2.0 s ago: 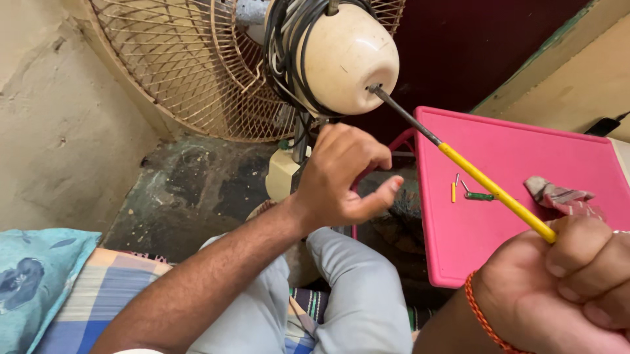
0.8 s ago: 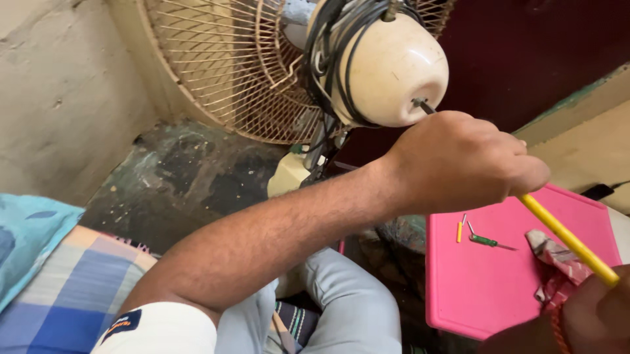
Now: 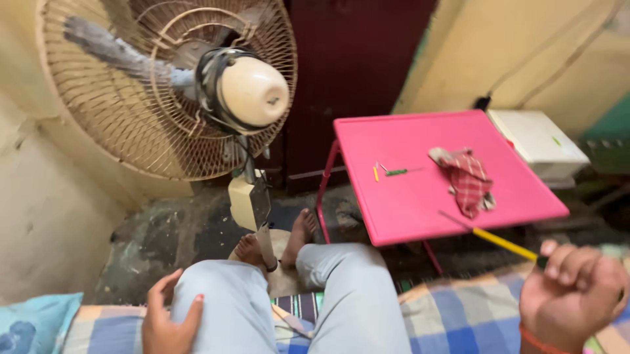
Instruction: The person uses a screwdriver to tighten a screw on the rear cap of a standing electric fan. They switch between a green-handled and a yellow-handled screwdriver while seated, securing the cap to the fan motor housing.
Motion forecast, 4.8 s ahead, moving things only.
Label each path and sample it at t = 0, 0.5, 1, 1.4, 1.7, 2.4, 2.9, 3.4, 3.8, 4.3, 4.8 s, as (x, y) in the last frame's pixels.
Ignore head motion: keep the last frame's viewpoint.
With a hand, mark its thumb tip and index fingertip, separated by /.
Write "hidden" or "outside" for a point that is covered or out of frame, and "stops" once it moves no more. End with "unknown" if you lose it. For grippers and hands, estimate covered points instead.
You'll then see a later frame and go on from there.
yellow-shaft screwdriver with dark green handle: (512, 247) (461, 221) (438, 205) (437, 196) (431, 186) stops
silver screw: (384, 167) (384, 167) (384, 167) (384, 167) hidden hidden hidden (300, 118) (265, 97) (254, 91) (251, 89)
cream standing fan: (236, 90) (236, 90) (236, 90) (233, 91) (236, 91) (245, 92) (245, 89) (248, 92) (249, 93) (251, 91) (253, 88)
left hand: (200, 291)/(175, 267) (215, 265)/(193, 243) (252, 213)/(233, 197) (257, 188)/(235, 167) (259, 200)/(237, 169) (267, 199)/(238, 169) (268, 198)/(239, 168) (262, 192)/(217, 177) stops
right hand: (607, 269)/(575, 293) (488, 236)/(481, 244) (416, 223)/(424, 226) (409, 210)/(418, 207) (369, 159)/(371, 155) (374, 161)/(375, 160) (369, 146)/(368, 144) (311, 128)/(312, 119) (278, 108)/(280, 97) (257, 96)/(264, 94) (258, 95)/(260, 92)

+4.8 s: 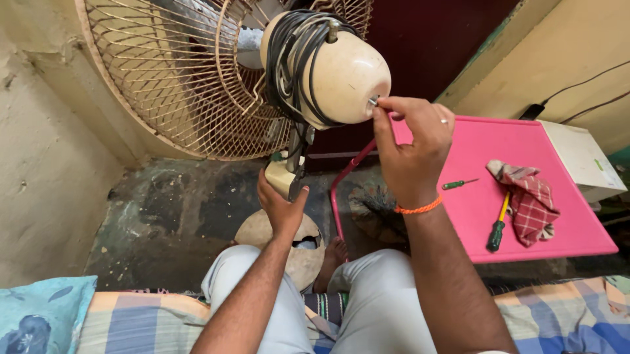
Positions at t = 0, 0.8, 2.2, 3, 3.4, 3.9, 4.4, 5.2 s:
silver screw: (428, 174) (428, 174) (381, 96) (390, 99) (389, 97) (386, 96) (384, 93) (385, 99)
right hand: (374, 107)/(380, 106) (450, 175)/(453, 173) (392, 104)/(397, 95) (395, 107)/(403, 101) (400, 107)/(401, 104) (391, 99)/(396, 104) (392, 97)/(395, 104) (387, 111)/(392, 110)

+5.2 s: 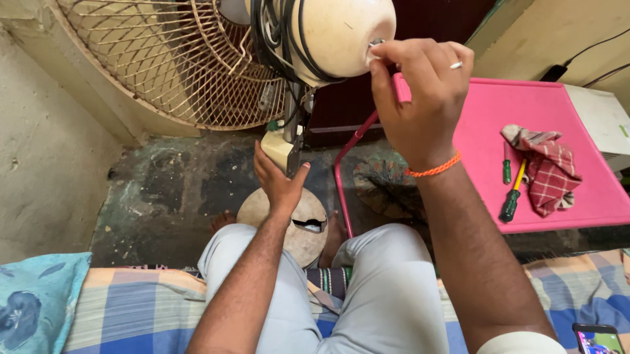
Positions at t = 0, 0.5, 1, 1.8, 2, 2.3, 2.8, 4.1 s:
silver screw: (377, 43) (379, 42) (385, 42) (386, 41) (382, 43) (387, 42) (382, 41) (403, 44)
cream standing fan: (321, 31) (323, 31) (326, 31) (327, 34) (327, 33) (326, 32) (328, 29) (294, 9)
left hand: (307, 165)/(255, 143) (307, 165)/(255, 143) (308, 164)/(255, 142) (308, 164)/(256, 142) (308, 164)/(256, 142) (308, 164)/(256, 141) (309, 163)/(257, 141) (298, 179)/(258, 157)
right hand: (380, 57)/(385, 53) (373, 51)/(385, 56) (372, 90)/(378, 55) (396, 52)/(398, 50) (395, 46)/(397, 51) (394, 49)/(396, 44) (369, 92)/(384, 48) (496, 168)/(509, 158)

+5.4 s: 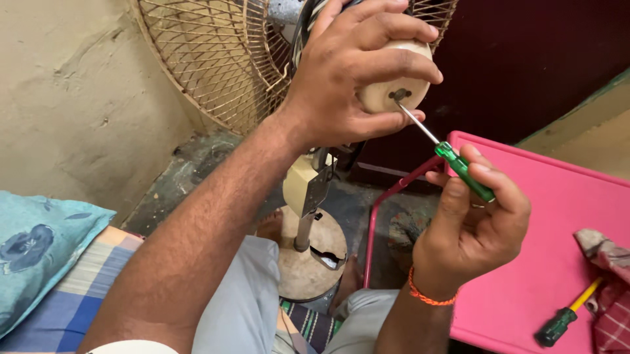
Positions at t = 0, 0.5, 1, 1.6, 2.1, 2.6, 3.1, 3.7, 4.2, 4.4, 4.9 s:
small green screwdriver: (449, 153) (470, 157) (468, 160) (472, 157) (472, 158) (470, 155) (471, 142) (469, 145) (462, 151) (466, 147) (460, 152)
left hand: (412, 116)/(424, 81) (406, 113)/(426, 90) (408, 114)/(424, 91) (401, 125)/(433, 72) (402, 111)/(432, 76) (402, 111)/(427, 77) (404, 118)/(425, 84) (403, 114)/(426, 81) (405, 112)/(427, 81) (404, 110)/(427, 79) (402, 108)/(422, 81)
right hand: (459, 172)/(478, 168) (476, 174)/(502, 168) (474, 176)/(497, 172) (475, 173)/(494, 171) (478, 176)/(498, 171) (477, 173)/(497, 171) (488, 147)/(484, 147) (474, 153)/(486, 151) (476, 158)/(481, 164) (478, 164)/(483, 166) (465, 166)/(471, 163)

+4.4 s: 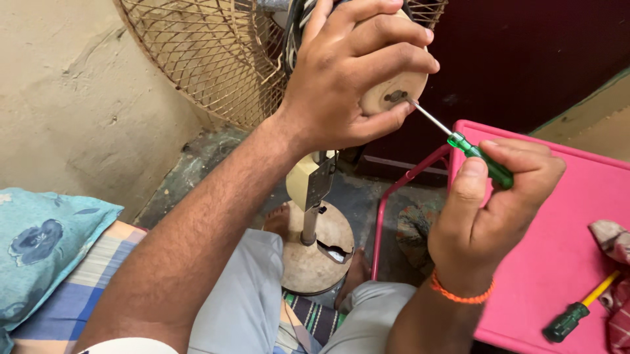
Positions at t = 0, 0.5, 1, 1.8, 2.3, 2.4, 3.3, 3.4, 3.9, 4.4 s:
small green screwdriver: (463, 145) (454, 148) (457, 148) (444, 143) (452, 132) (446, 132) (450, 133) (455, 129) (448, 139) (450, 139)
cream standing fan: (357, 54) (359, 51) (355, 52) (351, 36) (346, 26) stops
right hand: (480, 160)/(486, 162) (466, 162)/(474, 158) (470, 160)/(472, 153) (450, 152)/(462, 145) (448, 142)/(465, 134) (442, 147)/(461, 136) (449, 143)/(470, 140) (461, 135)/(477, 138) (458, 143)/(479, 146) (451, 151)/(475, 142)

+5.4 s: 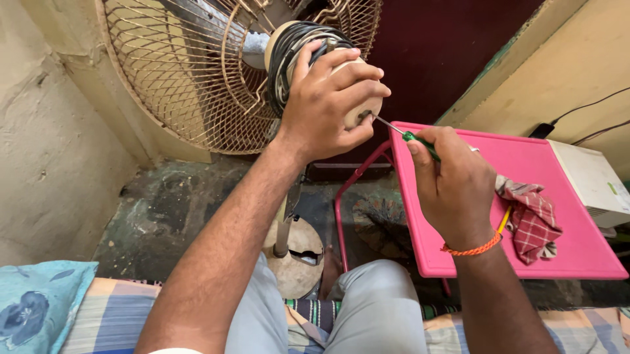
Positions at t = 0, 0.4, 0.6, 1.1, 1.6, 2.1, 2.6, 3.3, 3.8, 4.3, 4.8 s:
right hand: (411, 142)/(419, 140) (412, 141)/(420, 140) (413, 146)/(425, 139) (409, 145)/(421, 142) (412, 136)/(430, 144) (416, 143)/(433, 142) (412, 149)/(432, 143) (419, 149)/(434, 149) (420, 146)/(437, 141) (427, 143)/(442, 153) (423, 149)/(436, 143)

